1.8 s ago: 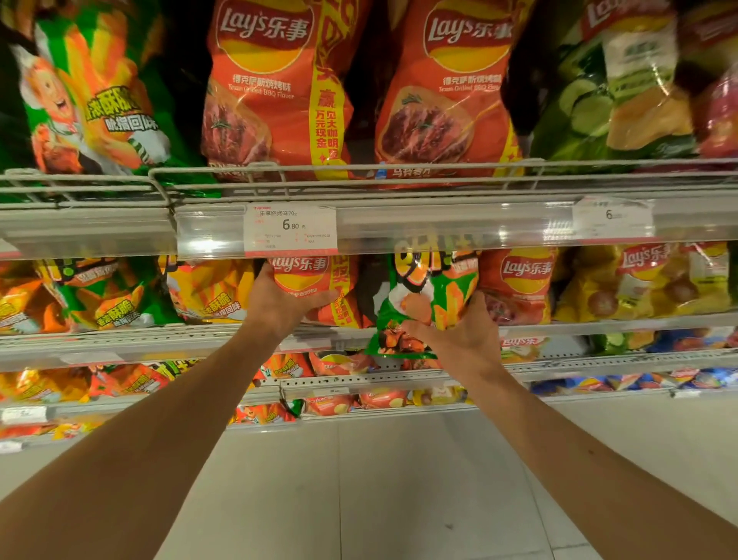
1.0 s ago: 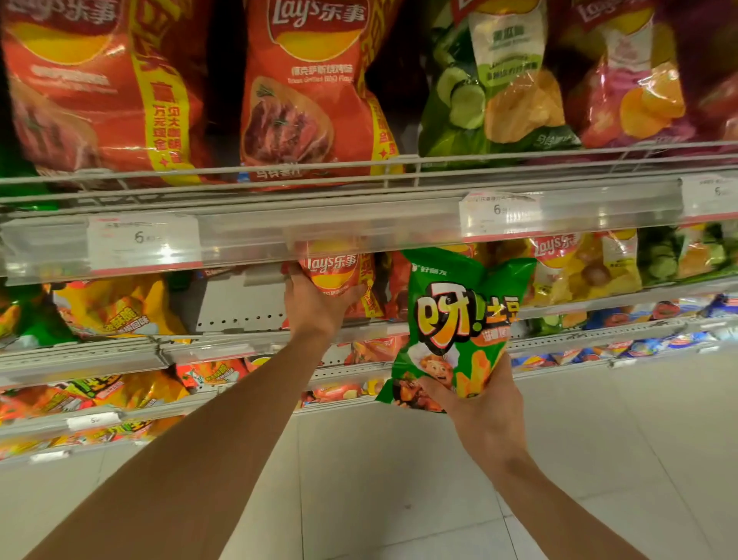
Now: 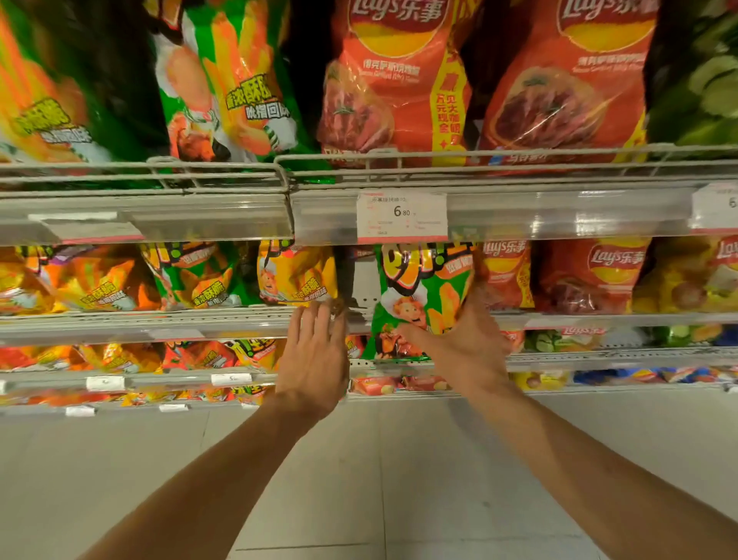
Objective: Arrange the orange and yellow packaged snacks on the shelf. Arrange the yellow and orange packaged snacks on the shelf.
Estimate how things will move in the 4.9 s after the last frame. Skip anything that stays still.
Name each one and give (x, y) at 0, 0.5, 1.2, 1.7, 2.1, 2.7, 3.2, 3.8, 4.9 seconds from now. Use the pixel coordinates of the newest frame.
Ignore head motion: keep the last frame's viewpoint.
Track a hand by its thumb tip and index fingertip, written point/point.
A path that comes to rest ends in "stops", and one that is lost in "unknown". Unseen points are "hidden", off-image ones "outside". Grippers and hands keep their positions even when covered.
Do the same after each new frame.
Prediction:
green potato stick bag: (421, 294) (385, 278) (376, 279) (381, 280) (363, 276) stops
green potato stick bag: (196, 275) (196, 275) (196, 275) (196, 275) (196, 275) (196, 275) (201, 278) (184, 277) (269, 268)
yellow potato stick bag: (297, 272) (297, 272) (297, 272) (297, 272) (297, 272) (297, 272) (290, 276) (283, 274) (407, 322)
left hand: (345, 353)/(341, 307) (354, 351)/(341, 300) (361, 354)/(341, 300) (349, 355)/(335, 306) (257, 364)/(240, 348) (197, 297)/(155, 266) (216, 281)/(174, 246) (195, 270)/(154, 238) (284, 253)/(244, 263)
right hand: (396, 326)/(444, 292) (370, 281)/(413, 255) (357, 286)/(399, 256) (377, 304)/(416, 267) (355, 330)/(377, 310) (263, 292)/(295, 278) (248, 274)/(319, 249) (247, 262)/(318, 241) (363, 359)/(415, 324)

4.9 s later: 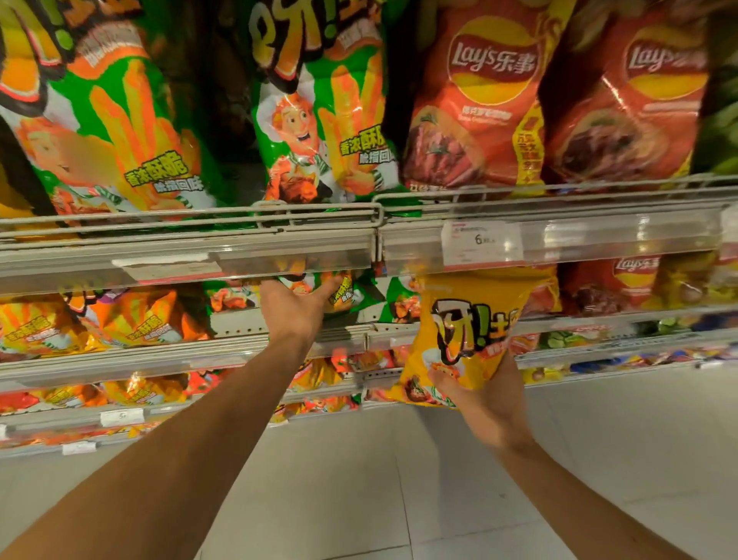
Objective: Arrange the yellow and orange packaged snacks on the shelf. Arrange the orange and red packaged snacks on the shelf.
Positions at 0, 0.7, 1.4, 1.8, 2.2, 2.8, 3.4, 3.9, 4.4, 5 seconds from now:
yellow potato stick bag: (464, 335) (417, 338) (210, 333) (225, 302) (233, 304) (228, 305) stops
yellow potato stick bag: (35, 326) (35, 326) (35, 326) (35, 326) (35, 326) (35, 326) (35, 326) (35, 326) (33, 320) outside
orange potato stick bag: (136, 316) (136, 316) (136, 316) (136, 316) (136, 316) (136, 316) (136, 316) (136, 316) (128, 309) (100, 309)
left hand: (337, 275)/(299, 288) (353, 303)/(300, 287) (148, 383)/(136, 343) (152, 383)/(133, 339) (157, 387)/(136, 337) (158, 391)/(135, 338) (22, 391)/(26, 358) outside (38, 332)/(18, 301) outside
right hand: (427, 374)/(466, 336) (383, 382)/(427, 335) (177, 351)/(237, 316) (198, 294)/(245, 282) (206, 315)/(259, 281) (189, 312)/(256, 271) (184, 377)/(231, 357) (96, 361)/(147, 325) (102, 331)/(172, 275) (88, 322)/(143, 289)

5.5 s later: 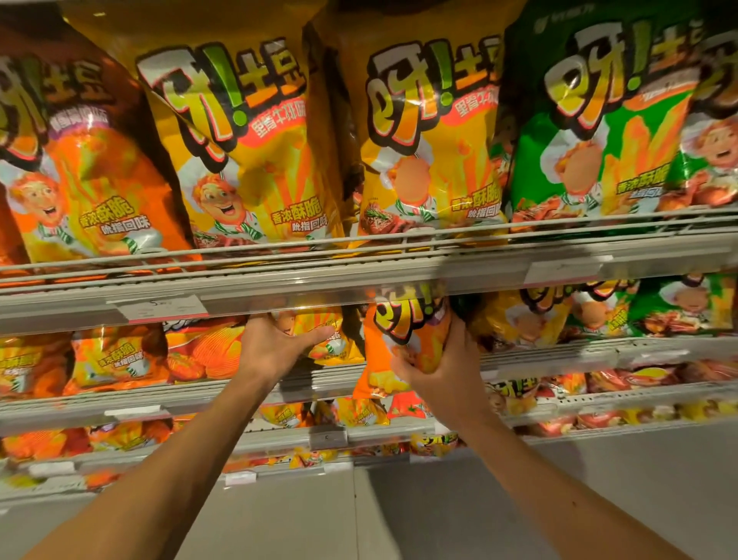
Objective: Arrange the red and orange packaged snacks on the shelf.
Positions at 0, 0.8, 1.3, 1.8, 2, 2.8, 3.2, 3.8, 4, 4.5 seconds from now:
yellow potato stick bag: (317, 335) (405, 321) (419, 326) (431, 332) stops
orange potato stick bag: (404, 341) (496, 393) (380, 384) (308, 335) (302, 341) stops
red ridged chip bag: (205, 349) (205, 349) (205, 349) (205, 349) (205, 349) (205, 349) (205, 349) (209, 352) (203, 352) (170, 355)
left hand: (335, 329)/(305, 328) (447, 339)/(404, 323) (297, 380)/(296, 359) (231, 428)/(221, 382) (235, 419)/(222, 372) (229, 416)/(215, 377) (163, 424)/(152, 409) (42, 441)/(33, 440) (36, 420)/(34, 414) (11, 396)/(5, 387)
right hand: (395, 357)/(437, 309) (478, 438)/(530, 382) (365, 439)/(418, 380) (283, 332)/(347, 294) (278, 341)/(333, 308) (292, 362)/(340, 327) (262, 377)/(290, 347) (170, 358)/(262, 323) (177, 356)/(244, 323) (152, 355)/(220, 322)

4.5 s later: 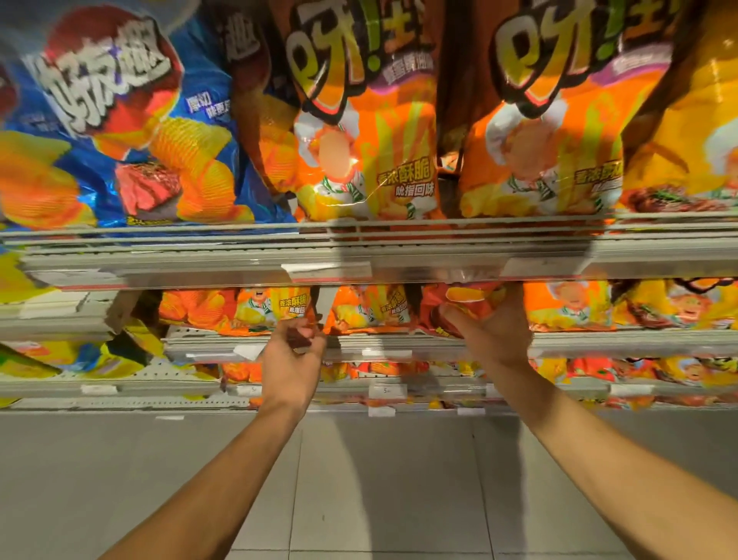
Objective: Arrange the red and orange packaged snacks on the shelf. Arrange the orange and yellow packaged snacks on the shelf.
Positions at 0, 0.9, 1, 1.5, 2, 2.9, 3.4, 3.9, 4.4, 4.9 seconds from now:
red ridged chip bag: (464, 308) (437, 367) (435, 370) (426, 371) (405, 362) (274, 305) (273, 300) (281, 307) stops
orange potato stick bag: (274, 309) (285, 307) (283, 308) (295, 320) (286, 333) (164, 396) (164, 392) (327, 361) (464, 309) (483, 304)
left hand: (319, 333)/(311, 325) (306, 293)/(278, 313) (300, 291)/(276, 313) (309, 297)/(263, 305) (308, 326)/(250, 317) (192, 427)/(135, 409) (190, 428)/(127, 407) (356, 398)/(301, 376) (503, 299)/(439, 291) (517, 294)/(466, 286)
right hand: (440, 306)/(493, 279) (405, 396)/(452, 375) (399, 399)/(448, 375) (391, 402)/(440, 375) (371, 395)/(426, 368) (253, 311)/(316, 287) (251, 316)/(308, 288) (419, 362)/(416, 363) (527, 331)/(515, 352) (528, 331)/(512, 347)

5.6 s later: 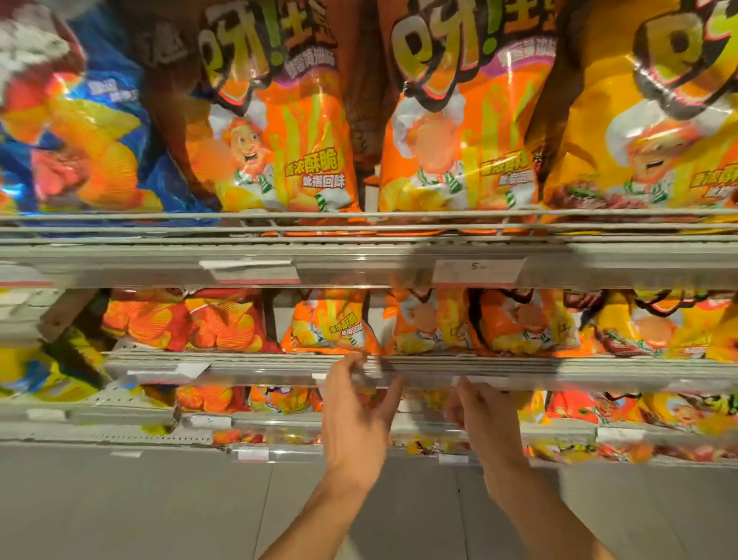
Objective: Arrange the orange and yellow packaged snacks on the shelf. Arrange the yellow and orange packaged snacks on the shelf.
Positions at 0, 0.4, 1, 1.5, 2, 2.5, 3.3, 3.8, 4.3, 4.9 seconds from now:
orange potato stick bag: (283, 400) (283, 400) (283, 400) (283, 400) (282, 392) (286, 394) (346, 391) (354, 387) (359, 391) (359, 391)
red ridged chip bag: hidden (355, 397) (355, 397) (355, 397) (350, 392) (357, 386) (430, 430) (418, 440) (308, 437) (272, 384)
left hand: (401, 382)/(367, 355) (306, 444)/(282, 431) (306, 463)/(278, 453) (292, 415)/(247, 392) (303, 400)/(264, 375) (306, 392)/(260, 370) (362, 390)/(335, 396) (377, 401)/(340, 377) (271, 439)/(261, 411) (275, 443)/(264, 413)
right hand: (460, 377)/(448, 404) (394, 430)/(401, 422) (387, 450)/(404, 427) (342, 403)/(393, 368) (340, 390)/(370, 402) (348, 382)/(374, 376) (412, 444)/(439, 417) (396, 462)/(425, 434) (298, 459)/(325, 423) (258, 387)/(308, 364)

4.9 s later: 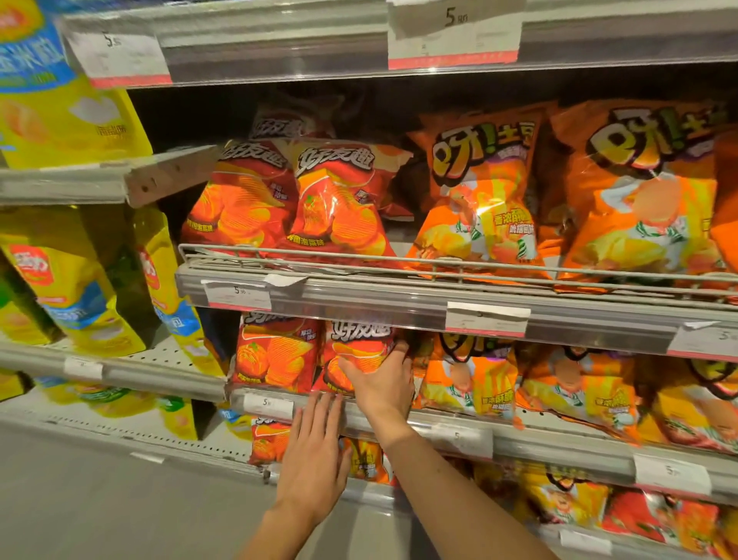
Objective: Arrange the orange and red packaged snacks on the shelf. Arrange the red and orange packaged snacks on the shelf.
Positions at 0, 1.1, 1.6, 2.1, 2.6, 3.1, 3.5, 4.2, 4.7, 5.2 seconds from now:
orange potato stick bag: (580, 390) (580, 390) (586, 384) (591, 387) (597, 388) (688, 394) (733, 398) (701, 395) (721, 404) (721, 404)
yellow potato stick bag: (698, 406) (698, 406) (701, 400) (687, 403) (718, 401) outside outside outside (612, 434) (560, 375)
left hand: (350, 443)/(338, 400) (549, 453)/(542, 443) (625, 404)/(570, 381) (630, 392)/(579, 373) (653, 392)/(557, 354) outside/(649, 379) outside/(696, 387) outside/(672, 394) (581, 484)/(540, 443) (571, 489)/(544, 421)
right hand: (340, 356)/(401, 344) (647, 470)/(661, 456) (728, 425)/outside (693, 408)/outside outside outside outside outside (673, 477)/(683, 416) (570, 365)/(597, 380)

